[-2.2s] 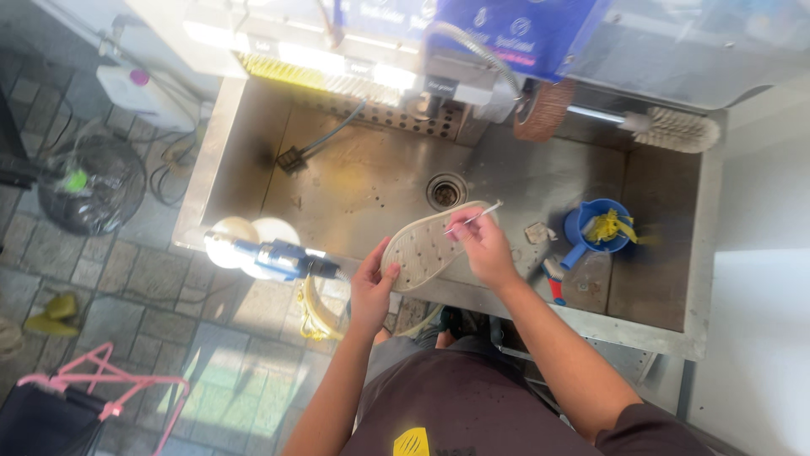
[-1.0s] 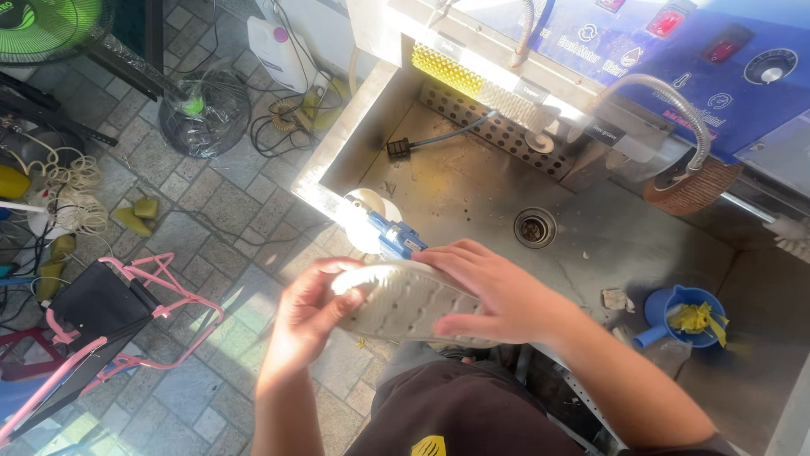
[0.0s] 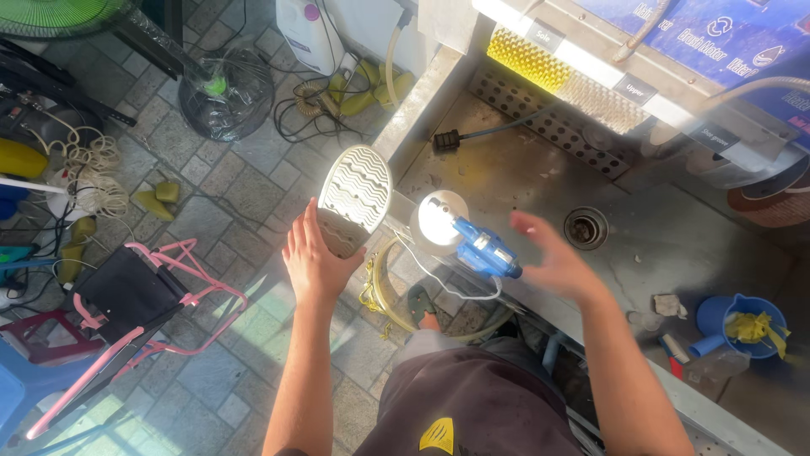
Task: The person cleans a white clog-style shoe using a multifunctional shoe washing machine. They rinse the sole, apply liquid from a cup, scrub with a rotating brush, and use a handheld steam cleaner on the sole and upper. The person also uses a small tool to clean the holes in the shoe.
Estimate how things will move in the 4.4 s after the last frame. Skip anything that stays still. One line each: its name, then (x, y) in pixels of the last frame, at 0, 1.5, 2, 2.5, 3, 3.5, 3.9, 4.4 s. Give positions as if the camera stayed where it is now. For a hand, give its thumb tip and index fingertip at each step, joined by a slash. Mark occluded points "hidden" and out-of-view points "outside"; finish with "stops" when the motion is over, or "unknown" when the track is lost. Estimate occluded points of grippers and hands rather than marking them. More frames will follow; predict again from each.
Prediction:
white clog shoe: (348, 209) (472, 225) (474, 219) stops
blue spray gun with white tank: (477, 248) (615, 279) (611, 289) (612, 289) (613, 290) (616, 297) stops
left hand: (363, 252)/(309, 197) (482, 256)/(457, 203) (481, 250)/(465, 199) (482, 251)/(466, 200) (481, 254)/(465, 201) (479, 250)/(463, 197) stops
right hand: (522, 263)/(516, 213) (598, 309)/(597, 299) (592, 321)/(593, 314) (593, 320)/(593, 311) (595, 320)/(596, 310) (601, 327)/(601, 313) stops

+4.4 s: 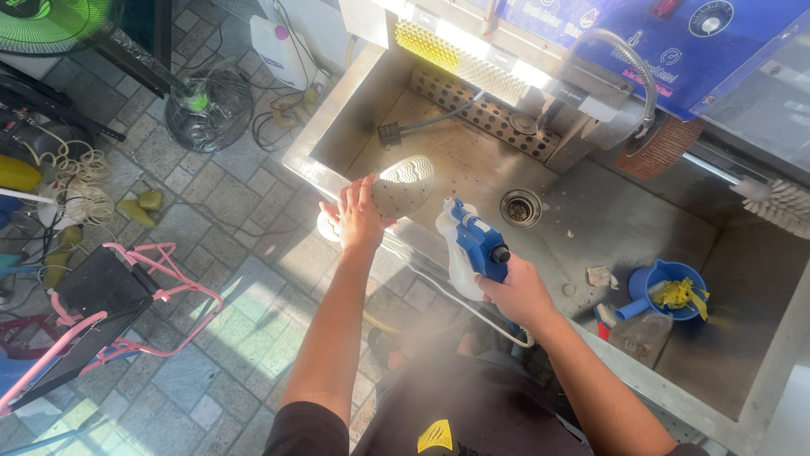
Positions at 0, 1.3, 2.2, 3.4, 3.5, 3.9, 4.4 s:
blue spray gun with white tank: (475, 244) (500, 259) (477, 254) (467, 245) (467, 244) stops
right hand: (478, 277)/(482, 268) (498, 297)/(498, 288) (477, 290)/(482, 282) (469, 279)/(474, 271) (469, 278)/(474, 269) (467, 277)/(471, 268) (469, 274)/(473, 262)

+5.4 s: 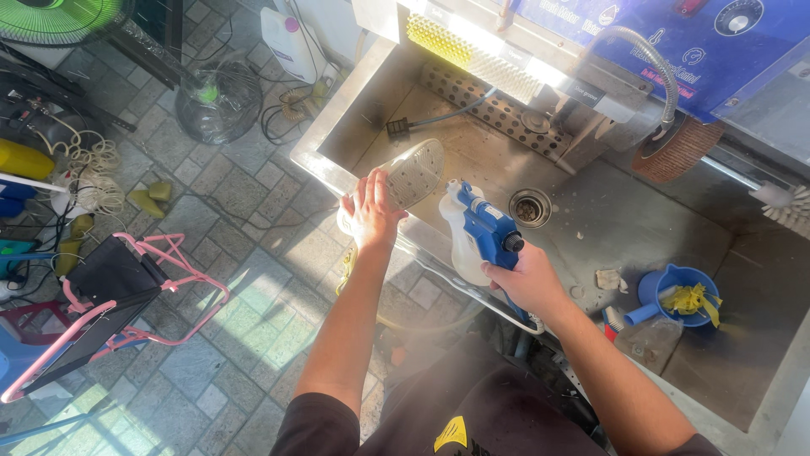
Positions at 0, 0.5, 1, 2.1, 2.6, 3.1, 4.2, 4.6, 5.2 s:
blue spray gun with white tank: (482, 229) (484, 244) (477, 252) (476, 248) (474, 250) (476, 244) (470, 239) (471, 238) (467, 246)
left hand: (407, 218)/(381, 171) (382, 220)/(380, 170) (389, 225)/(373, 173) (390, 224)/(372, 172) stops
right hand: (484, 266)/(489, 256) (485, 280)/(490, 269) (480, 288)/(483, 276) (480, 284)/(483, 267) (479, 284)/(482, 271) (478, 280)/(481, 265) (472, 274)/(475, 261) (472, 273)/(475, 257) (470, 281)/(473, 269)

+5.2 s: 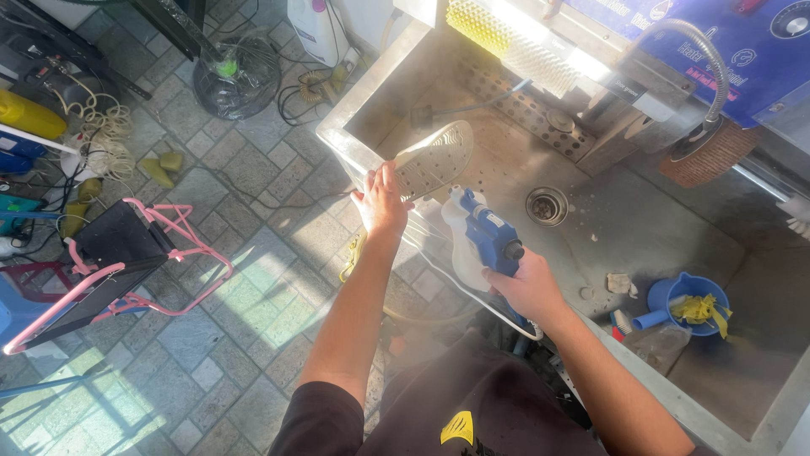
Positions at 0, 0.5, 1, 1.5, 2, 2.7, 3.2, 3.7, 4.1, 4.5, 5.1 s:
left hand: (410, 208)/(392, 165) (411, 206)/(393, 162) (411, 207)/(394, 162) (416, 205)/(394, 159) (411, 194)/(401, 148) stops

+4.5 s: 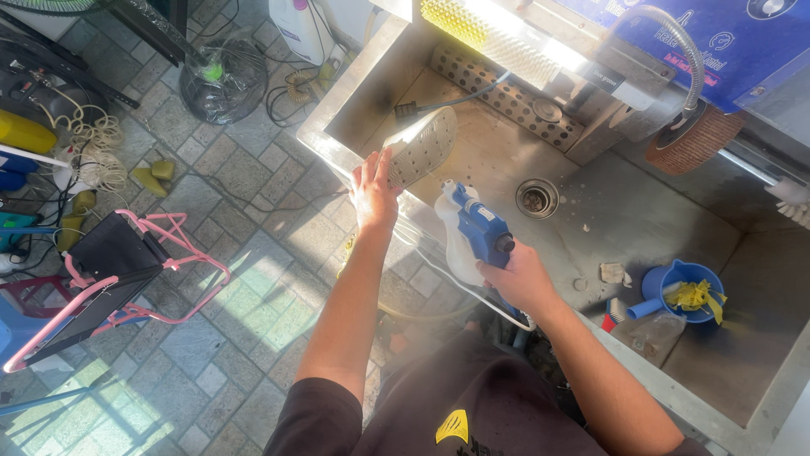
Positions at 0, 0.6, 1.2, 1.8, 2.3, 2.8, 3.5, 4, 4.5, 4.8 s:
white clog shoe: (410, 153) (406, 153) (407, 153) (407, 153) (405, 150) (407, 148) (408, 149) (408, 149) (407, 150) (378, 155)
left hand: (400, 194)/(389, 149) (400, 195)/(384, 149) (400, 195)/(383, 149) (400, 196)/(383, 150) (388, 188)/(373, 153) (392, 191)/(376, 156) (391, 192)/(377, 156) (392, 192)/(377, 156) (392, 192)/(378, 156) (362, 168)/(333, 146)

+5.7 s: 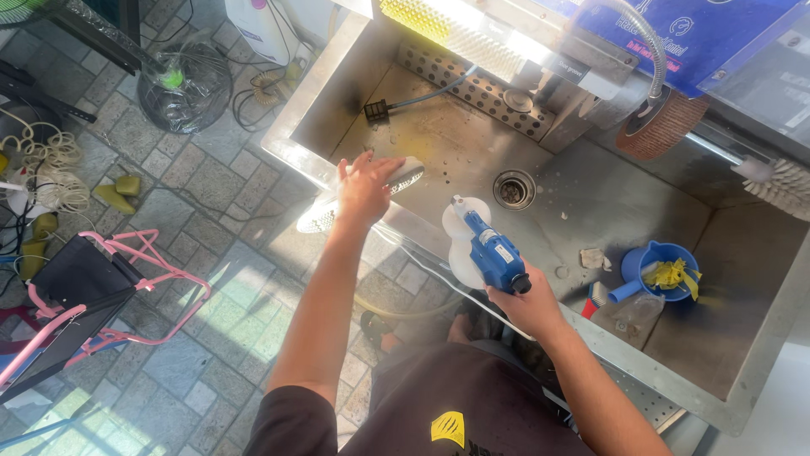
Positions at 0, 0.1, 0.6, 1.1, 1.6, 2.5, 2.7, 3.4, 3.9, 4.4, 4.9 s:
white clog shoe: (364, 193) (361, 193) (353, 173) stops
blue spray gun with white tank: (490, 252) (489, 254) (466, 257) (455, 242) (450, 239) (444, 232) (442, 229) (440, 224) (442, 220) (446, 215) (450, 213)
left hand: (389, 188)/(397, 161) (376, 189)/(382, 161) (354, 183)/(347, 154) (356, 196)/(341, 157) stops
right hand: (489, 288)/(489, 270) (488, 289)/(490, 270) (470, 293)/(469, 268) (453, 282)/(454, 274) (451, 279)/(453, 272) (444, 272)/(447, 264) (443, 270)/(445, 263) (439, 266)/(442, 259) (439, 261)/(442, 255) (443, 256)/(445, 251) (447, 255)/(449, 248)

